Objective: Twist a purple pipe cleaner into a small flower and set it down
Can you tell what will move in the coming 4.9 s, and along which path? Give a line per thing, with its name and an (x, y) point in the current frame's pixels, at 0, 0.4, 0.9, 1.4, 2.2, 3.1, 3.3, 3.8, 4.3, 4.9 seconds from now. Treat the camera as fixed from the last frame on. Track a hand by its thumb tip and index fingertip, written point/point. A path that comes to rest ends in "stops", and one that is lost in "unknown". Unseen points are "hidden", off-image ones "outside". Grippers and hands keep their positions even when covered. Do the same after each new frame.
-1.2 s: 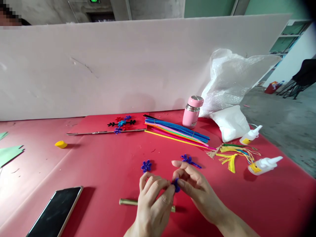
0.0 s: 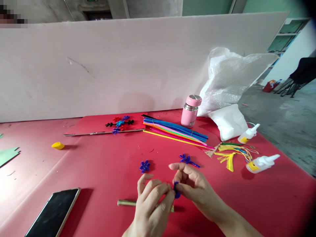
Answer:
purple pipe cleaner flower: (176, 190) (176, 189) (174, 188) (173, 183) (172, 179) (171, 181) (170, 183) (171, 185) stops
left hand: (168, 193)/(177, 198) (168, 190)/(178, 193) (171, 190)/(176, 195) (173, 183)/(172, 188) (169, 184)/(171, 189) (165, 180)/(168, 191) (168, 181)/(170, 190) (171, 187)/(174, 195) (171, 189)/(173, 199) (172, 189)/(172, 196)
right hand: (175, 185)/(171, 169) (175, 184)/(172, 168) (175, 180)/(173, 167) (175, 178)/(173, 166) (175, 182)/(174, 165) (176, 183)/(173, 181) (174, 186)/(172, 186) (175, 187)/(174, 185) (175, 188)/(175, 187) (177, 188)/(174, 189)

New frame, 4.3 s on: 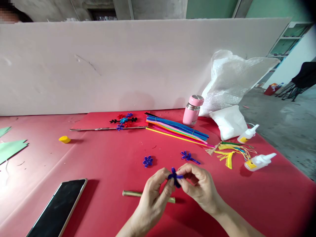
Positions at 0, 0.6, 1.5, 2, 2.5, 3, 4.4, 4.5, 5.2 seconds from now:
purple pipe cleaner flower: (175, 177) (173, 178) (174, 181) (175, 186) (173, 184) (173, 184) (173, 179) stops
left hand: (173, 180)/(175, 189) (175, 180)/(174, 186) (173, 180)/(175, 183) (173, 185)/(176, 190) (177, 186)/(176, 190) (175, 184)/(176, 187) (176, 179)/(175, 185) (176, 181)/(175, 187) (175, 177)/(175, 188)
right hand: (177, 180)/(177, 179) (179, 180)/(176, 180) (180, 181)/(178, 184) (178, 183)/(177, 187) (178, 187)/(175, 189) (179, 184)/(176, 186) (179, 177)/(175, 177) (178, 179)/(176, 179) (179, 173)/(178, 179)

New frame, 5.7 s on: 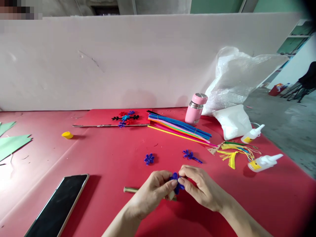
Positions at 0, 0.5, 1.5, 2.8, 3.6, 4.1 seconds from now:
purple pipe cleaner flower: (177, 182) (175, 182) (176, 183) (175, 190) (172, 167) (173, 170)
left hand: (179, 180)/(179, 191) (178, 181)/(172, 190) (177, 182)/(177, 191) (178, 190)/(176, 200) (174, 166)/(171, 180) (178, 169)/(176, 174)
right hand: (180, 180)/(184, 186) (179, 177)/(186, 186) (180, 182)/(180, 186) (181, 191)/(184, 201) (182, 166)/(181, 169) (180, 172)/(178, 176)

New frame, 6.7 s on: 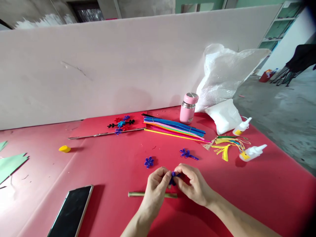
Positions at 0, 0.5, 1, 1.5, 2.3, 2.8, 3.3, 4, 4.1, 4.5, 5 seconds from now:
purple pipe cleaner flower: (173, 177) (167, 171) (162, 170) (163, 172) (161, 172) (165, 176) (164, 174) (163, 174) (163, 174) (164, 173) (164, 179)
left hand: (173, 172)/(173, 182) (164, 169)/(166, 177) (165, 171)/(165, 176) (165, 175)/(166, 176) (158, 170)/(161, 176) (164, 175)/(165, 180) (166, 175)/(165, 180) (162, 173)/(165, 181) (162, 174)/(165, 180) (163, 174)/(167, 180) (165, 179)/(169, 185)
right hand: (176, 178)/(176, 180) (171, 166)/(173, 178) (167, 164)/(171, 176) (168, 166)/(172, 176) (165, 171)/(167, 176) (168, 170)/(171, 177) (168, 166)/(171, 176) (166, 170)/(167, 176) (166, 171)/(167, 176) (167, 170)/(168, 176) (167, 173)/(169, 177)

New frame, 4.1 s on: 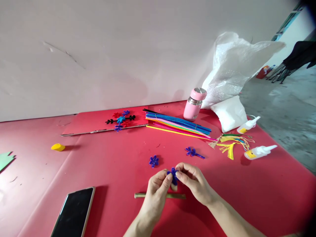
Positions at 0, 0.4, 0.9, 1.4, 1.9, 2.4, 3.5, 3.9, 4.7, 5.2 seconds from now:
purple pipe cleaner flower: (173, 176) (174, 175) (175, 181) (174, 173) (174, 180) (171, 177) (171, 176) (171, 175) (172, 169) (175, 172)
left hand: (172, 175)/(175, 182) (173, 176)/(177, 182) (176, 182)/(181, 188) (173, 173)/(181, 183) (177, 180)/(178, 187) (176, 176)/(176, 186) (176, 176)/(175, 187) (176, 176)/(175, 186) (171, 173)/(176, 182) (168, 172)/(174, 181)
right hand: (177, 173)/(177, 178) (178, 172)/(178, 177) (178, 175)/(180, 179) (180, 168)/(177, 172) (179, 173)/(183, 181) (177, 174)/(183, 183) (177, 172)/(181, 181) (177, 170)/(181, 180) (175, 177)/(174, 162) (180, 170)/(177, 167)

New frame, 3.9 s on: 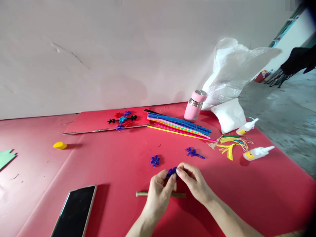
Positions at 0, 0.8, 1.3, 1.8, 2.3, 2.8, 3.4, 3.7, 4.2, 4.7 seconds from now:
purple pipe cleaner flower: (172, 173) (174, 167) (177, 170) (175, 174) (174, 174) (176, 170) (177, 173) (177, 171) (179, 181) (192, 184)
left hand: (178, 174)/(177, 184) (172, 171)/(177, 180) (170, 170)/(175, 180) (174, 173)/(173, 182) (173, 173)/(173, 181) (169, 168)/(177, 179) (175, 174)/(177, 186) (171, 171)/(176, 180) (179, 177)/(179, 187) (164, 219)/(164, 203)
right hand: (178, 169)/(182, 178) (177, 176)/(176, 161) (182, 169)/(178, 166) (175, 183)/(172, 169) (175, 183)/(173, 168) (181, 167)/(182, 174) (180, 170)/(181, 178) (182, 167)/(182, 175) (182, 176)/(187, 185) (201, 185)/(200, 192)

